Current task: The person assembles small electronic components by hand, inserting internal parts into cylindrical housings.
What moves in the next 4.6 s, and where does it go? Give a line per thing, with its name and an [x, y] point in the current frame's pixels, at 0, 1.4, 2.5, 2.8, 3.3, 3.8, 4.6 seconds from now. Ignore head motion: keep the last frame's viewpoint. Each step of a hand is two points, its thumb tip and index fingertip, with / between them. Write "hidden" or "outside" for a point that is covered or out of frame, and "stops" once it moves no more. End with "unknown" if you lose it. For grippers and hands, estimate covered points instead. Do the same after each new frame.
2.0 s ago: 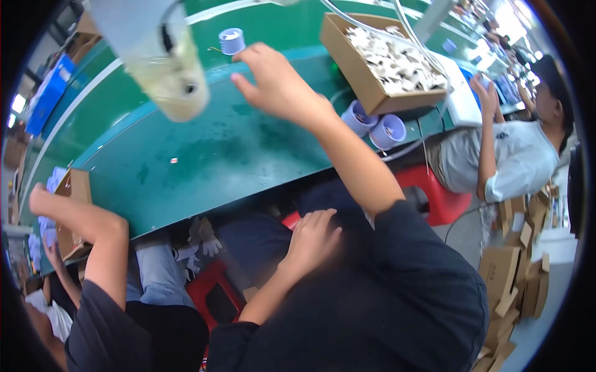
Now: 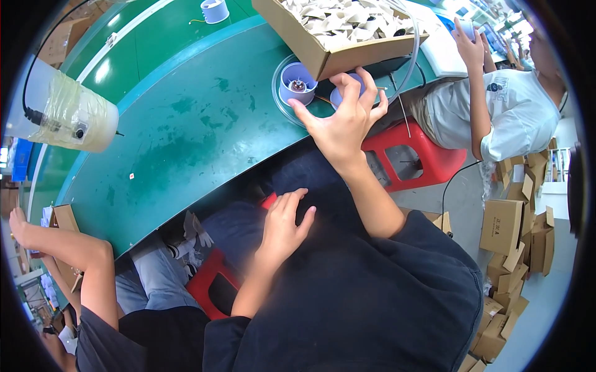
lavender cylindrical motor housing with wire: [298, 84] [288, 134] [270, 185] [267, 188] [267, 186] [259, 189] [254, 190]
right hand: [297, 101]/[334, 78] [282, 159]/[336, 127] outside outside outside outside [292, 184]/[250, 178]

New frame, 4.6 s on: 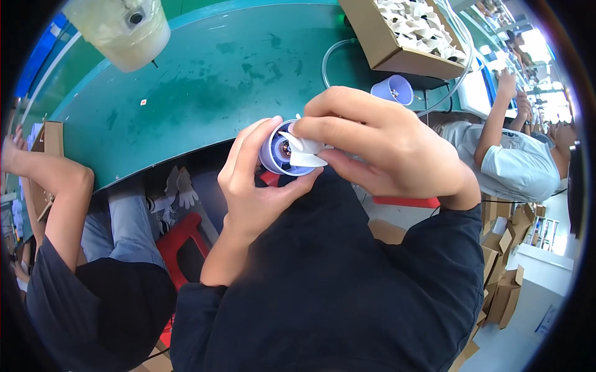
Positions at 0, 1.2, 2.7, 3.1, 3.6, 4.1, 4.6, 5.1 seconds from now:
lavender cylindrical motor housing with wire: [287, 149] [284, 146] [279, 155] [276, 167] [268, 172] [261, 178] [259, 184] [257, 191]
white plastic fan impeller: [304, 147] [293, 147] [341, 123] [349, 122] [342, 107] [330, 114] [314, 144] [315, 145]
left hand: [313, 166]/[277, 119] [305, 164]/[277, 121] [304, 169]/[260, 122] [306, 184]/[260, 135] [298, 196]/[253, 137] [290, 202]/[245, 141] unknown
right hand: [335, 152]/[304, 130] [310, 157]/[291, 139] [361, 142]/[346, 89] [389, 126]/[360, 86] [382, 110]/[346, 79] [374, 118]/[336, 85] [354, 150]/[322, 96] unknown

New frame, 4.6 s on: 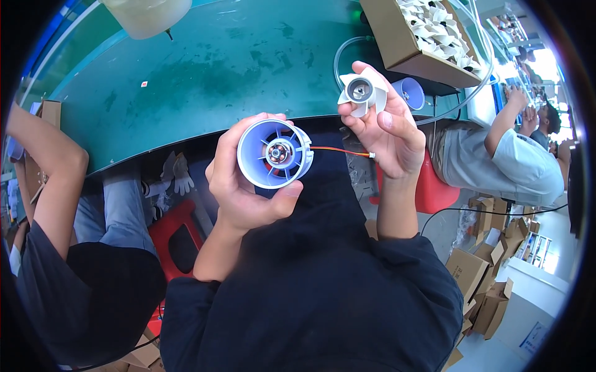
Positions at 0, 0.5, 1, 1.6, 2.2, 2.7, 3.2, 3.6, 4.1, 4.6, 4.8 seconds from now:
lavender cylindrical motor housing with wire: [285, 143] [282, 151] [280, 153] [295, 143] [281, 119] [235, 86] [208, 52] [222, 51] [236, 47] [242, 44] [244, 42]
white plastic fan impeller: [361, 91] [363, 92] [365, 93] [359, 66] [314, 49] [327, 52] stops
translucent taped dispenser bottle with needle: [148, 15] [148, 15] [148, 15] [148, 15] [148, 15] [148, 15] outside outside outside outside outside

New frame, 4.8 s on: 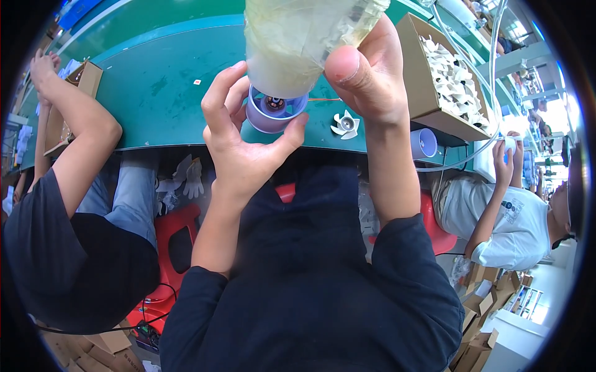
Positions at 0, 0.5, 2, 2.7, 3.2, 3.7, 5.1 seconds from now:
lavender cylindrical motor housing with wire: [277, 109] [269, 113] [251, 146] [315, 187] [315, 187] [318, 193] [300, 177]
white plastic fan impeller: [346, 125] [346, 125] [346, 125] [336, 130] [340, 127] [340, 130] [308, 184]
translucent taped dispenser bottle with needle: [297, 41] hidden [228, 41] stops
left hand: [304, 118]/[237, 61] [299, 122]/[229, 66] [265, 159]/[212, 116] [318, 209]/[319, 161] [321, 207]/[320, 160] [322, 213]/[324, 167] [315, 195]/[302, 151]

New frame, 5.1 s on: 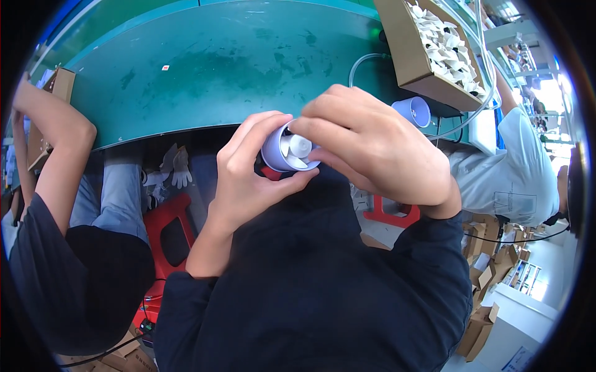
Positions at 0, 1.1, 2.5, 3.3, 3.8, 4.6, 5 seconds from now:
lavender cylindrical motor housing with wire: [289, 148] [289, 151] [294, 152] [295, 169] [292, 193] [297, 168] [300, 157]
white plastic fan impeller: [297, 148] [297, 151] [302, 151] [305, 169] [299, 191] [310, 151] [308, 155]
left hand: [306, 168]/[288, 119] [306, 168]/[292, 122] [309, 165]/[303, 119] [311, 193]/[313, 149] [295, 230]/[308, 191] unknown
right hand: [325, 161]/[294, 128] [321, 158]/[298, 143] [319, 158]/[304, 143] [332, 180]/[307, 168] [327, 205]/[304, 195] [320, 163]/[313, 141] [324, 165]/[317, 142]

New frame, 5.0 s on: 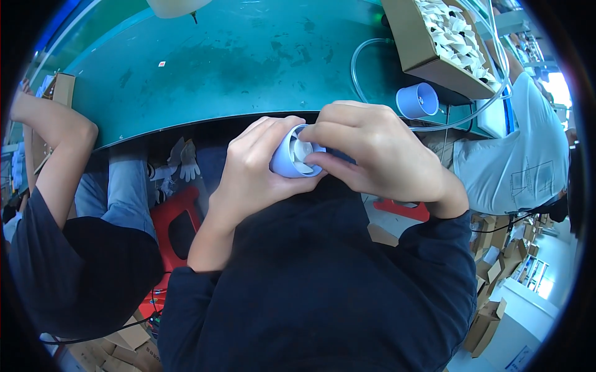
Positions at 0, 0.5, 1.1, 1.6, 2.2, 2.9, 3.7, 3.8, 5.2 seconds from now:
lavender cylindrical motor housing with wire: [296, 152] [297, 156] [293, 155] [280, 146] [293, 149] [290, 170] [288, 158] [289, 156] [297, 146]
white plastic fan impeller: [303, 151] [302, 155] [299, 154] [285, 146] [299, 151] [301, 172] [315, 152] [321, 149] [346, 122]
left hand: [311, 167]/[301, 123] [309, 171]/[304, 126] [305, 167]/[297, 122] [309, 163]/[289, 115] [305, 164]/[299, 118] [309, 200]/[312, 151] [308, 196]/[310, 134] [310, 194]/[310, 131] [321, 167]/[303, 112]
right hand: [321, 160]/[311, 137] [314, 170]/[305, 145] [314, 161]/[318, 145] [307, 177]/[298, 167] [314, 153]/[301, 136] [324, 182]/[303, 166] [341, 164]/[318, 132] [342, 162]/[320, 130] [368, 134]/[333, 92]

